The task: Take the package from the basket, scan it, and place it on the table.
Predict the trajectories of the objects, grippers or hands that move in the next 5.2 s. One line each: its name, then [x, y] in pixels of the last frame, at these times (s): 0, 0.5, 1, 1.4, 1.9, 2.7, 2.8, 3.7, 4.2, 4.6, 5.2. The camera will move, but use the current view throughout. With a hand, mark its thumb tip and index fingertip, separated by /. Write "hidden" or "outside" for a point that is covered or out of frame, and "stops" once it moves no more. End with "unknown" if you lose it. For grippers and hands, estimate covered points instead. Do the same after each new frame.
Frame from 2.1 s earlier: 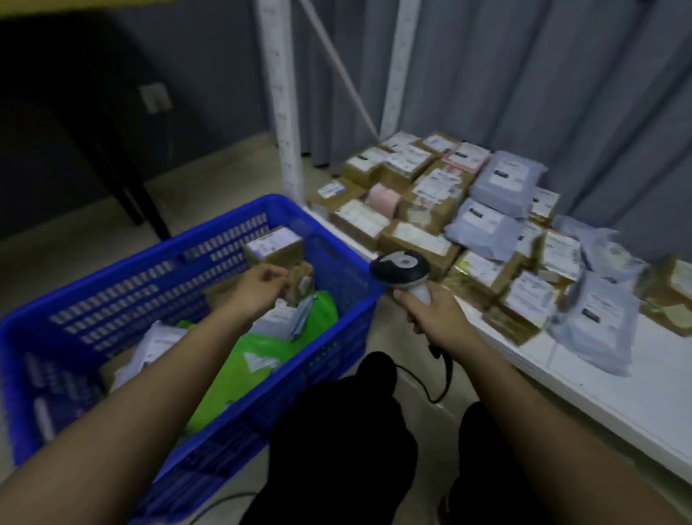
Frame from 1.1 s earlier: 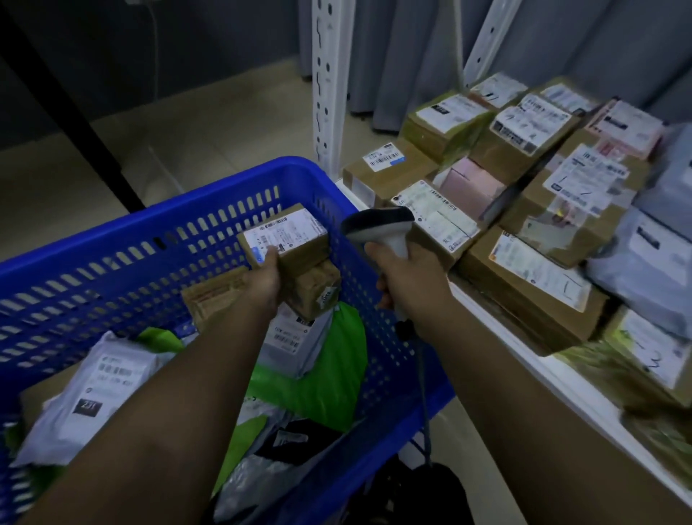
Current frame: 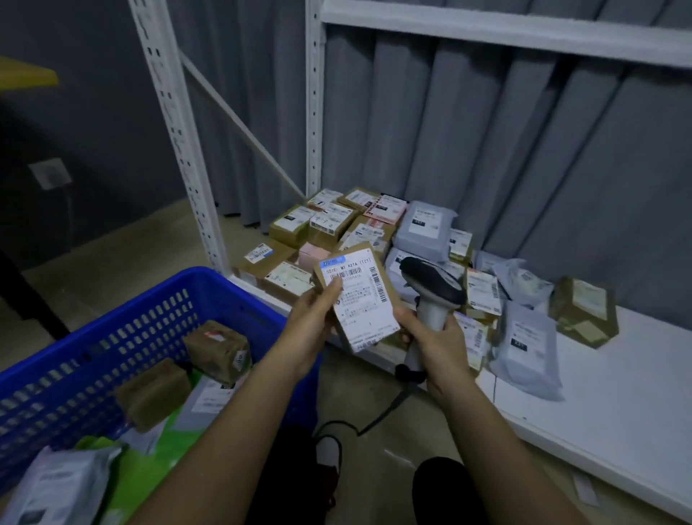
handheld barcode scanner: [432, 299] [432, 312] [446, 328] [473, 328] [650, 387] outside outside [343, 299] [49, 466] [57, 476] [81, 460]
cardboard box with blue-marked label: [358, 298] [359, 311] [350, 310] [379, 311] [519, 340] [605, 353] [600, 346] [596, 351] stops
left hand: [343, 284]/[345, 287] [354, 326]/[328, 283] [348, 326]/[317, 284] [368, 319]/[344, 312] [507, 331]/[485, 333] [599, 372]/[601, 358] [587, 359]/[592, 349] [273, 347]/[283, 335] outside outside outside
right hand: [395, 309]/[407, 313] [414, 320]/[418, 325] [411, 333]/[433, 355] [440, 328]/[448, 341] [614, 382]/[614, 387] [677, 408]/[677, 410] [672, 408]/[673, 410] [322, 321]/[331, 308] [19, 511]/[37, 486] [32, 515]/[47, 486] [60, 489]/[62, 479]

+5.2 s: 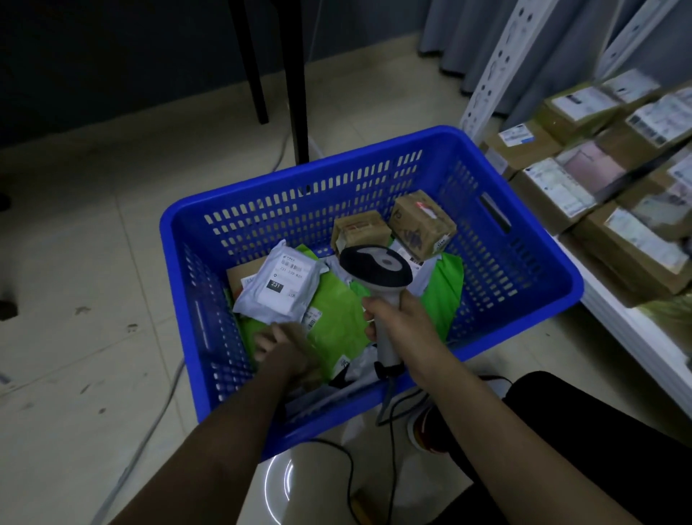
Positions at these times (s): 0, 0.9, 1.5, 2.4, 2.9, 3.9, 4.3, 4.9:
handheld barcode scanner: [381, 283] outside outside outside outside outside outside outside
cardboard box marked 2-41: [294, 360] [595, 250] hidden outside outside outside outside outside
left hand: [308, 349]/[273, 329] [461, 246]/[406, 172] outside outside outside outside/[685, 197] outside/[677, 200] outside
right hand: [363, 298]/[363, 290] [621, 223]/[644, 204] outside outside outside outside outside outside

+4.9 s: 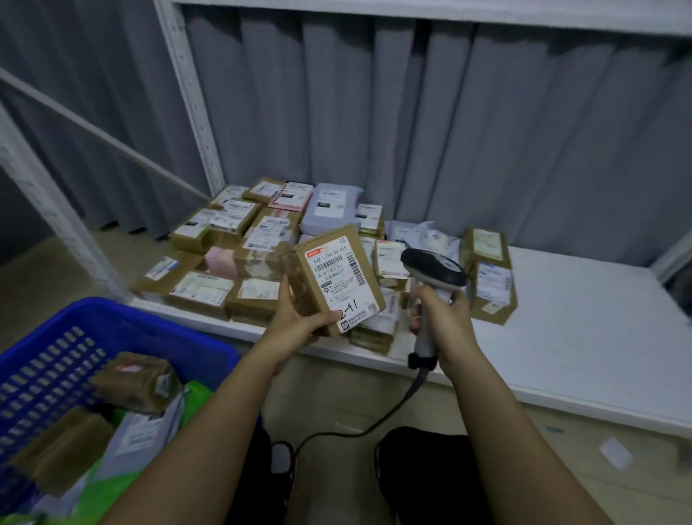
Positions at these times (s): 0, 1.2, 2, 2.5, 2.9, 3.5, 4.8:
handheld barcode scanner: [434, 285] [550, 344] [239, 303] [30, 398] [82, 370] [109, 366] [331, 278]
cardboard box marked 2-41: [334, 279] [504, 324] [495, 325] stops
small taped box with yellowish label: [63, 449] [63, 449] [63, 449] [63, 449] [63, 449] [73, 441] [270, 292]
left hand: [338, 314]/[298, 268] [496, 323]/[484, 322] [147, 353]/[154, 335] outside [57, 461]/[51, 462] [75, 464]/[39, 449] [272, 331]/[258, 285]
right hand: [414, 287]/[424, 285] [539, 339]/[547, 342] [230, 318]/[239, 291] [8, 421]/[37, 387] [67, 377]/[88, 356] [97, 373]/[113, 361] [299, 273]/[321, 268]

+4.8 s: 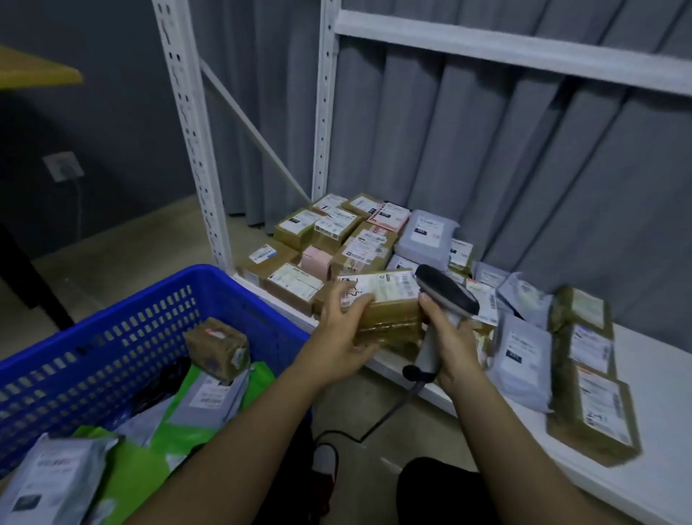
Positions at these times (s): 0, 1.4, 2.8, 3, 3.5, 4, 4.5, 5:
handheld barcode scanner: [444, 307] [420, 317] [533, 338] [647, 408] outside outside [684, 419] [602, 322]
small taped box with yellowish label: [379, 304] [344, 305] [425, 318] [507, 344] outside outside outside [673, 390]
left hand: [378, 341]/[375, 295] [341, 315]/[319, 305] [417, 331]/[387, 324] [496, 348]/[453, 334] outside/[671, 424] outside [691, 447]/[684, 429] [608, 341]/[607, 330]
right hand: [420, 295]/[432, 294] [410, 322]/[410, 326] [514, 336]/[509, 336] [624, 400]/[618, 396] outside outside outside [665, 405]/[650, 387]

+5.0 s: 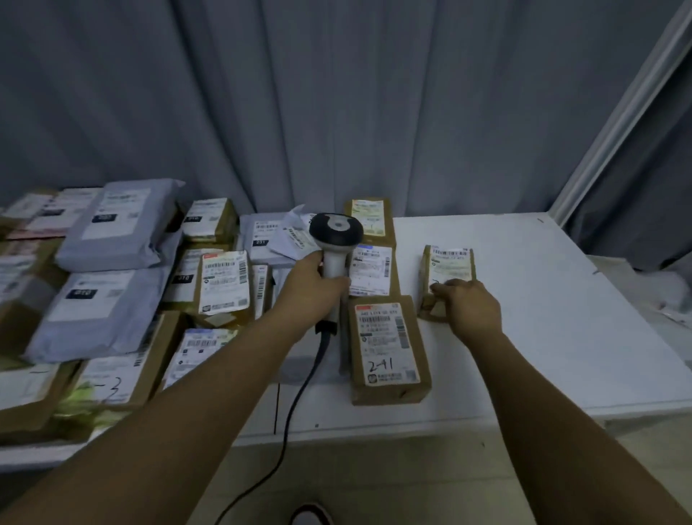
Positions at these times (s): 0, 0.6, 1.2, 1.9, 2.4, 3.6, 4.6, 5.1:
handheld barcode scanner: [335, 250] [328, 224] [183, 274] hidden hidden outside hidden hidden
small taped box with yellowish label: [448, 279] [418, 218] [378, 231] stops
left hand: [349, 272]/[346, 256] [340, 239]/[338, 232] [212, 320]/[213, 282] unknown
right hand: [447, 299]/[433, 284] [402, 239]/[408, 220] [204, 290]/[176, 289] unknown

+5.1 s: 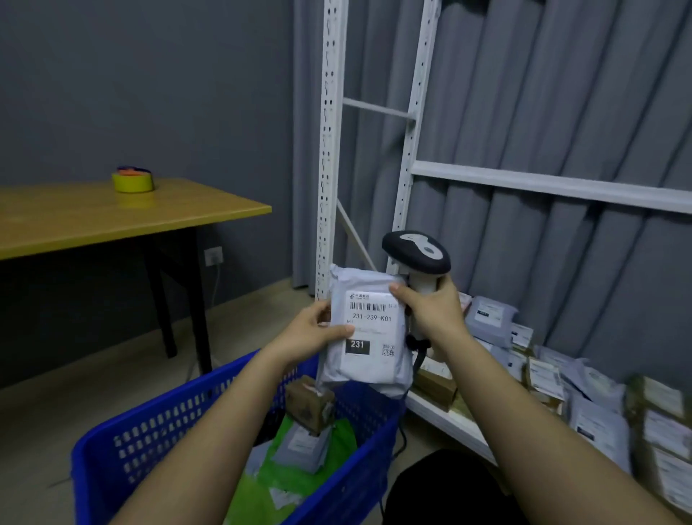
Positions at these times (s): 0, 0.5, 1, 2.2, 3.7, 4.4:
handheld barcode scanner: [418, 271] [408, 302] [425, 297] [684, 436] [308, 413] [312, 424]
pale grey mailer labelled 231: [367, 330] [322, 280] [334, 281] [624, 393] hidden hidden
left hand: [354, 331]/[350, 307] [314, 289]/[304, 278] [324, 290]/[310, 276] [600, 385]/[580, 369] [237, 499]/[235, 496] outside
right hand: [393, 280]/[414, 263] [380, 325]/[391, 310] [394, 316]/[406, 320] [655, 426]/[663, 434] [295, 423]/[298, 420] [303, 435]/[305, 429]

